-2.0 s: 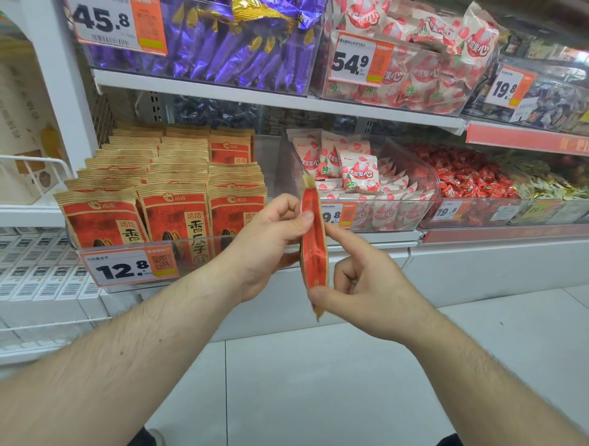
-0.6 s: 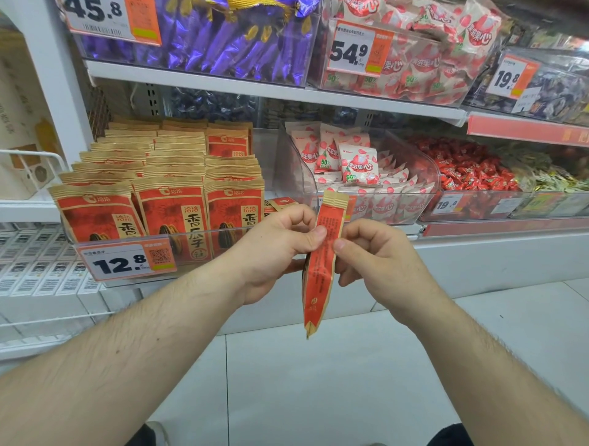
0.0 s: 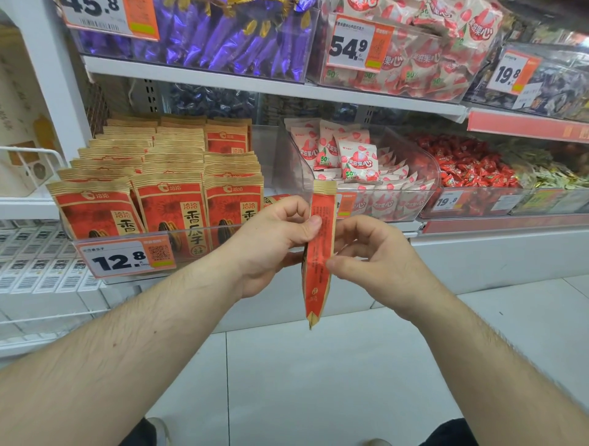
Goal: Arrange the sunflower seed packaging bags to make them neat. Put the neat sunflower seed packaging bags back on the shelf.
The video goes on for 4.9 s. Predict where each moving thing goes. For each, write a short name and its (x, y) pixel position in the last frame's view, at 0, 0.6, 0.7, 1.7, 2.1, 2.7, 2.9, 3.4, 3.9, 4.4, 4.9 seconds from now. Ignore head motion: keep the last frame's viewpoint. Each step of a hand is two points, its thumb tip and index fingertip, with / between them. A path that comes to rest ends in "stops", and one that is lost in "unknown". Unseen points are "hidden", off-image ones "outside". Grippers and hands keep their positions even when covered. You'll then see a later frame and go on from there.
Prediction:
red and tan sunflower seed bag stack: (318, 253) (301, 230) (300, 229) (338, 216) (350, 222) (342, 224) (340, 223) (352, 187) (246, 75) (232, 151) (231, 150)
left hand: (321, 222)/(315, 227) (302, 194)/(297, 202) (301, 192)/(297, 201) (312, 219)/(300, 232) (311, 226)/(316, 228) (305, 229)/(305, 231) (307, 224)/(307, 228) (282, 169)/(276, 166) (246, 175)/(230, 131) (241, 184)/(234, 140) (242, 182)/(234, 144)
right hand: (321, 263)/(324, 240) (313, 298)/(306, 219) (313, 295)/(308, 216) (332, 229)/(370, 179) (347, 220)/(359, 205) (371, 215)/(354, 207) (365, 218)/(353, 206) (393, 188)/(388, 184) (292, 85)/(284, 80) (237, 137)/(234, 150) (235, 139)/(251, 158)

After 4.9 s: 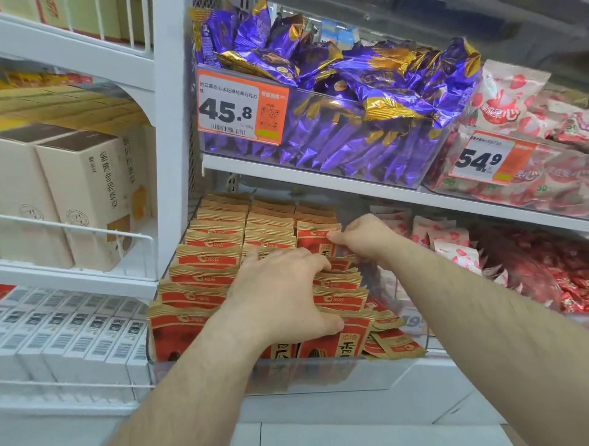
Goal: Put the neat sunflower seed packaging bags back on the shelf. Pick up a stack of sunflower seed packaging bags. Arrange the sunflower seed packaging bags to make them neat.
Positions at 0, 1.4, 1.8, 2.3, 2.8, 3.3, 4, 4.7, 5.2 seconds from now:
red and tan sunflower seed bag stack: (318, 241) (453, 247) (487, 353) (466, 425) (453, 412) (448, 396) (438, 384) (451, 404) outside
left hand: (352, 314)/(337, 254) (352, 324)/(334, 253) (406, 312)/(413, 286) (437, 437)/(444, 413) (421, 422)/(431, 405) (415, 402)/(432, 392) (405, 377)/(396, 356) (448, 387)/(424, 387) (478, 425)/(450, 426)
right hand: (324, 231)/(338, 253) (527, 256)/(518, 246) (569, 317)/(567, 307) (524, 349)/(509, 353) (498, 363)/(478, 367) (484, 375)/(469, 403) (457, 422)/(459, 405) outside/(448, 365) outside/(467, 421)

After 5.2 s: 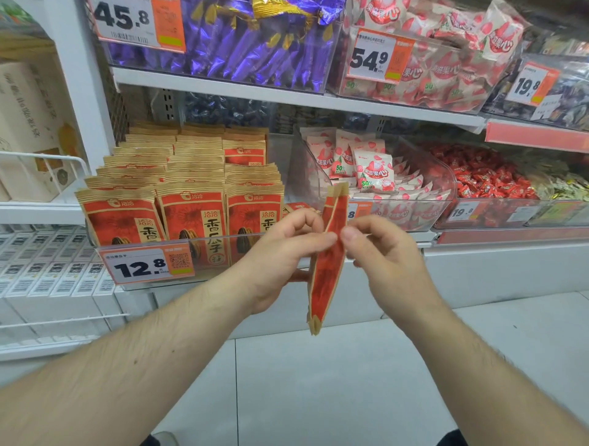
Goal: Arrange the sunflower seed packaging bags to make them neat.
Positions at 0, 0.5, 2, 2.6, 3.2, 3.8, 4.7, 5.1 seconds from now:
red and tan sunflower seed bag stack: (328, 258) (321, 281) (316, 263) (322, 264) (325, 262) (331, 293) (326, 266) (316, 253)
left hand: (342, 234)/(321, 236) (324, 251)/(319, 261) (315, 212)/(328, 230) (314, 213)/(322, 231) (313, 234)/(301, 240) (320, 269)/(312, 267) (304, 238)/(293, 241) (291, 227)/(283, 233)
right hand: (343, 228)/(335, 233) (335, 227)/(324, 243) (311, 317)/(312, 225) (323, 313)/(330, 224) (302, 313)/(339, 218) (381, 236)/(364, 258) (357, 245)/(337, 247) (345, 256)/(332, 253)

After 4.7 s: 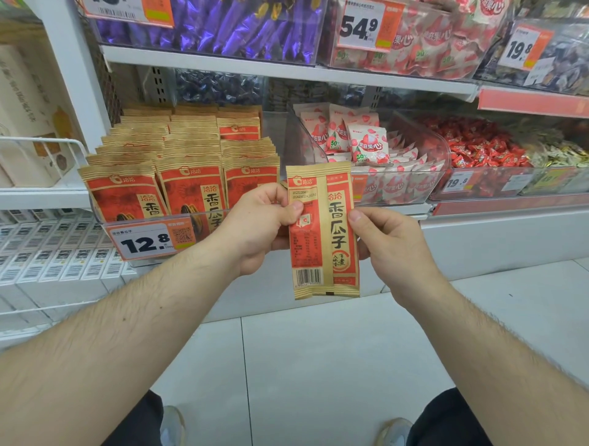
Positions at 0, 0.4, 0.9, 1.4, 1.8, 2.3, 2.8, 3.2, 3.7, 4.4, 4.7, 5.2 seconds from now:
red and tan sunflower seed bag stack: (323, 231) (313, 218) (306, 213) (314, 223) (314, 253) (327, 262) (320, 254) (318, 245) (311, 231) (309, 225) (320, 215) (344, 219)
left hand: (300, 206)/(290, 208) (288, 197)/(280, 201) (284, 194)/(281, 200) (317, 186)/(303, 200) (329, 219)/(318, 221) (335, 226)/(324, 234) (327, 218)/(315, 228) (323, 210)/(311, 218) (314, 193)/(314, 197) (309, 187)/(309, 193) (304, 183)/(295, 194) (298, 223)/(308, 226)
right hand: (351, 209)/(333, 212) (340, 219)/(327, 216) (325, 253)/(325, 210) (307, 288)/(314, 183) (327, 222)/(323, 218) (344, 216)/(333, 222) (328, 245)/(322, 215) (320, 262)/(317, 211) (316, 298)/(310, 198) (308, 295)/(313, 195) (300, 278)/(333, 181) (312, 240)/(356, 189)

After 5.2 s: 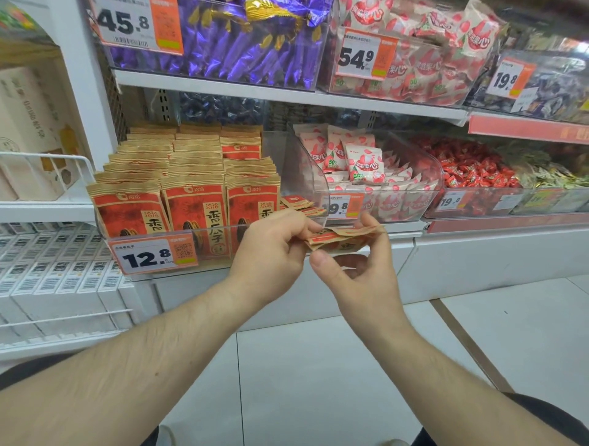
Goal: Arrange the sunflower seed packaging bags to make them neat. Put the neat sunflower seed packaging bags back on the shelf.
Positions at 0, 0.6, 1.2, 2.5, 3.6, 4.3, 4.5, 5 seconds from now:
red and tan sunflower seed bag stack: (342, 239) (344, 235) (339, 241) (324, 207) (281, 109) (247, 165) (246, 165) (256, 169)
left hand: (297, 242)/(307, 245) (300, 237)/(304, 239) (326, 249)/(322, 231) (313, 207)/(323, 206) (266, 190)/(251, 148) (261, 186)/(254, 165) stops
right hand: (311, 260)/(354, 210) (358, 242)/(353, 218) (373, 221)/(354, 231) (323, 256)/(343, 212) (288, 118)/(285, 113) (248, 178)/(247, 176) (249, 179)/(245, 177) (258, 165)/(247, 163)

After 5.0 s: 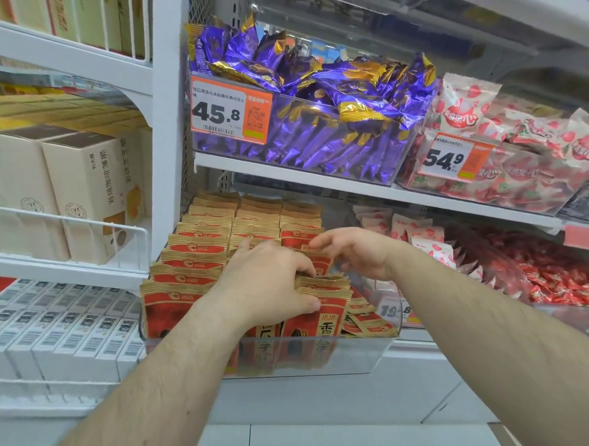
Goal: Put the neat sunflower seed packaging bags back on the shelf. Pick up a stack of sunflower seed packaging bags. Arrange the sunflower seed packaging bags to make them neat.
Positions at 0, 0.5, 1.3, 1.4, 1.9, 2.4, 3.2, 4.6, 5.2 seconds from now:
red and tan sunflower seed bag stack: (299, 237) (312, 233) (424, 342) (417, 369) (394, 392) (403, 381) (389, 351) (392, 374) (381, 414)
left hand: (328, 296)/(319, 265) (327, 296)/(318, 267) (388, 296)/(382, 284) (407, 351)/(404, 332) (375, 400)/(389, 389) (384, 391)/(397, 379) (368, 363)/(379, 352) (400, 361)/(374, 355) (398, 382)/(384, 378)
right hand: (321, 258)/(308, 252) (329, 213)/(322, 217) (493, 286)/(461, 308) (467, 300)/(436, 317) (447, 331)/(423, 358) (451, 343)/(427, 372) (427, 361)/(409, 394) outside/(395, 346) (412, 436)/(400, 386)

